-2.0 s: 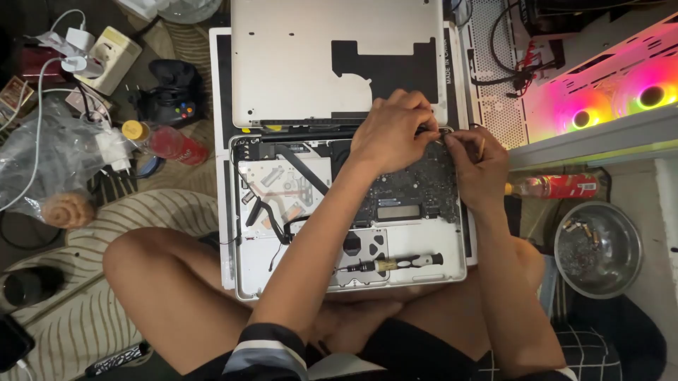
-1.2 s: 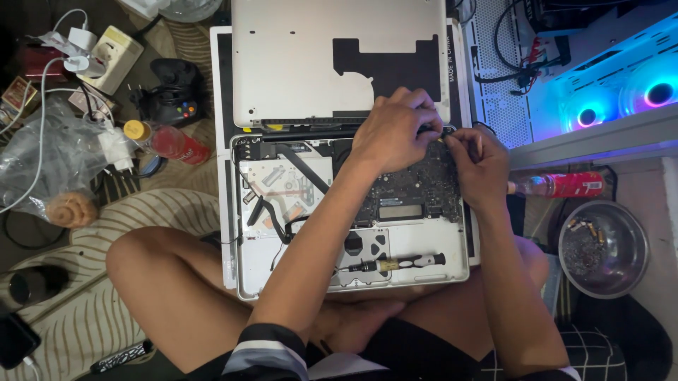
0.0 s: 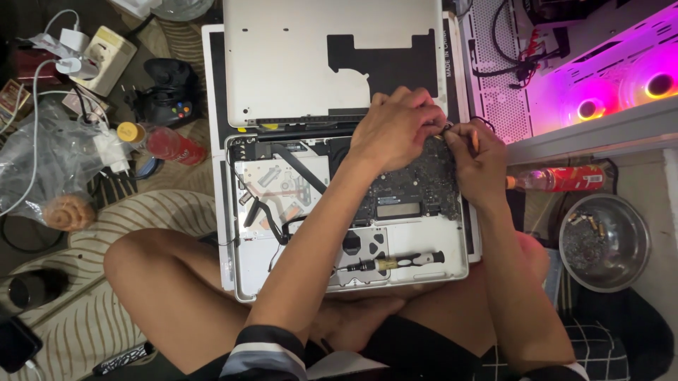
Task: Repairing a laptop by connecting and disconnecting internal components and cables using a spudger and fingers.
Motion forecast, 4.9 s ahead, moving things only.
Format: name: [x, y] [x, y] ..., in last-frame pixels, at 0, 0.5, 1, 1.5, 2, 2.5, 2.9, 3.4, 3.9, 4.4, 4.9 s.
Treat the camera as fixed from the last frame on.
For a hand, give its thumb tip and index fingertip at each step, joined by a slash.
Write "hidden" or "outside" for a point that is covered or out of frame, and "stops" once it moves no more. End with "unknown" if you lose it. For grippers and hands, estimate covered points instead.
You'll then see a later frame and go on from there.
short black cable with gold connector: [442, 131] [441, 133] [441, 132] [433, 138] stops
left hand: [433, 129]/[430, 133] [422, 133]/[430, 133] [427, 138]/[431, 134] [422, 137]/[425, 137] [415, 135]/[420, 136] [416, 142]/[422, 131] [419, 136]/[419, 134] [420, 133]/[428, 133] [417, 132]/[428, 132] [409, 138]/[427, 133] [410, 129]/[425, 131]

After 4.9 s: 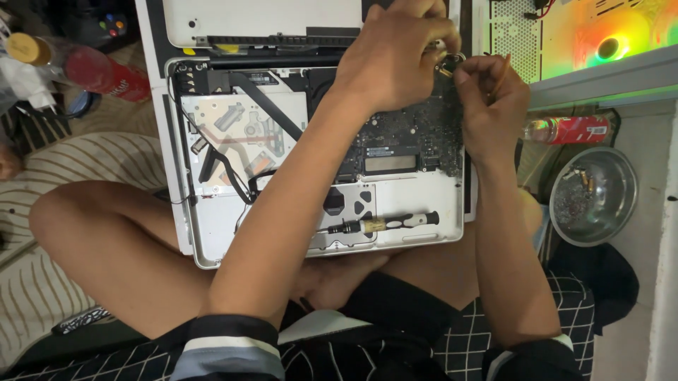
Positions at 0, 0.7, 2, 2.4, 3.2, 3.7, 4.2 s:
left hand: [427, 55]/[447, 59] [428, 64]/[434, 68] [430, 64]/[434, 70] [427, 64]/[432, 66] [427, 63]/[433, 63] [432, 56]/[432, 66] [436, 53]/[439, 64]

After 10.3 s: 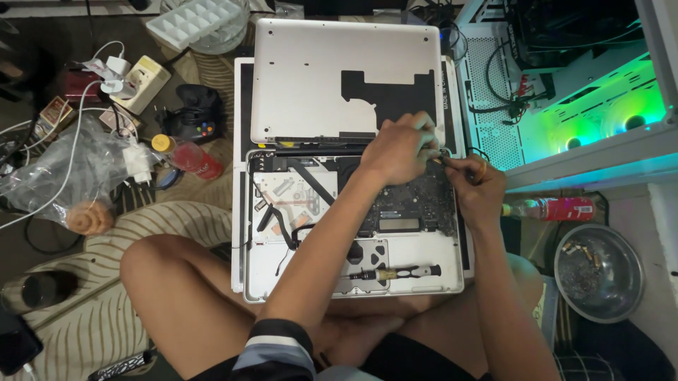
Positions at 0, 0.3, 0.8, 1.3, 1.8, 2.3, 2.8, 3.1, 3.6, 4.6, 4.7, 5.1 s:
orange plastic spudger: [482, 171] [481, 169] [476, 169] [453, 182] [458, 181] [456, 192] [456, 184] [441, 188] [524, 187] [495, 201] [469, 207] [475, 218]
short black cable with gold connector: [439, 159] [438, 157] [440, 156] [438, 159] [429, 154] [427, 155] [428, 154] [425, 151] [428, 154] [439, 164] stops
left hand: [428, 155]/[429, 153] [431, 154]/[426, 157] [432, 157]/[427, 162] [424, 162]/[430, 165] [419, 159]/[422, 164] [412, 160]/[428, 158] [414, 169]/[430, 159] [410, 172]/[424, 162] [402, 185]/[424, 166] [331, 201]/[331, 180] [329, 202]/[329, 179] [292, 205]/[299, 182]
right hand: [444, 171]/[446, 162] [445, 166]/[445, 160] [444, 168]/[447, 163] [445, 172]/[442, 167] [449, 185]/[442, 165] [451, 187]/[447, 157] [447, 181]/[439, 161] [445, 180]/[436, 168] [509, 164]/[485, 169] [479, 179]/[480, 201] [445, 191]/[449, 210] [446, 209]/[454, 200]

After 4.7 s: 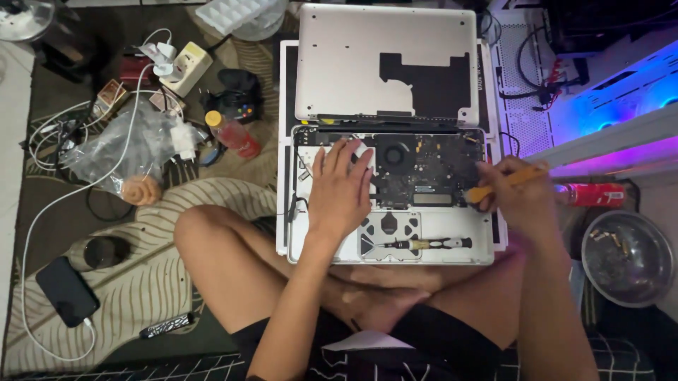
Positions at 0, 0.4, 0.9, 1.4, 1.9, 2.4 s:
orange plastic spudger: [506, 183] [513, 193] [527, 234] [524, 227] [529, 228] [530, 231]
long black cable bundle: hidden hidden [375, 251] [380, 200] [371, 203] [379, 195]
left hand: [367, 174]/[368, 152] [336, 173]/[343, 151] [372, 233]/[377, 217] [392, 200]/[409, 188] [388, 214]/[410, 186] [376, 202]/[392, 179]
right hand: [483, 168]/[485, 186] [483, 184]/[493, 176] [508, 222]/[517, 215] [509, 215]/[517, 211] [508, 216]/[520, 209] [513, 216]/[524, 214]

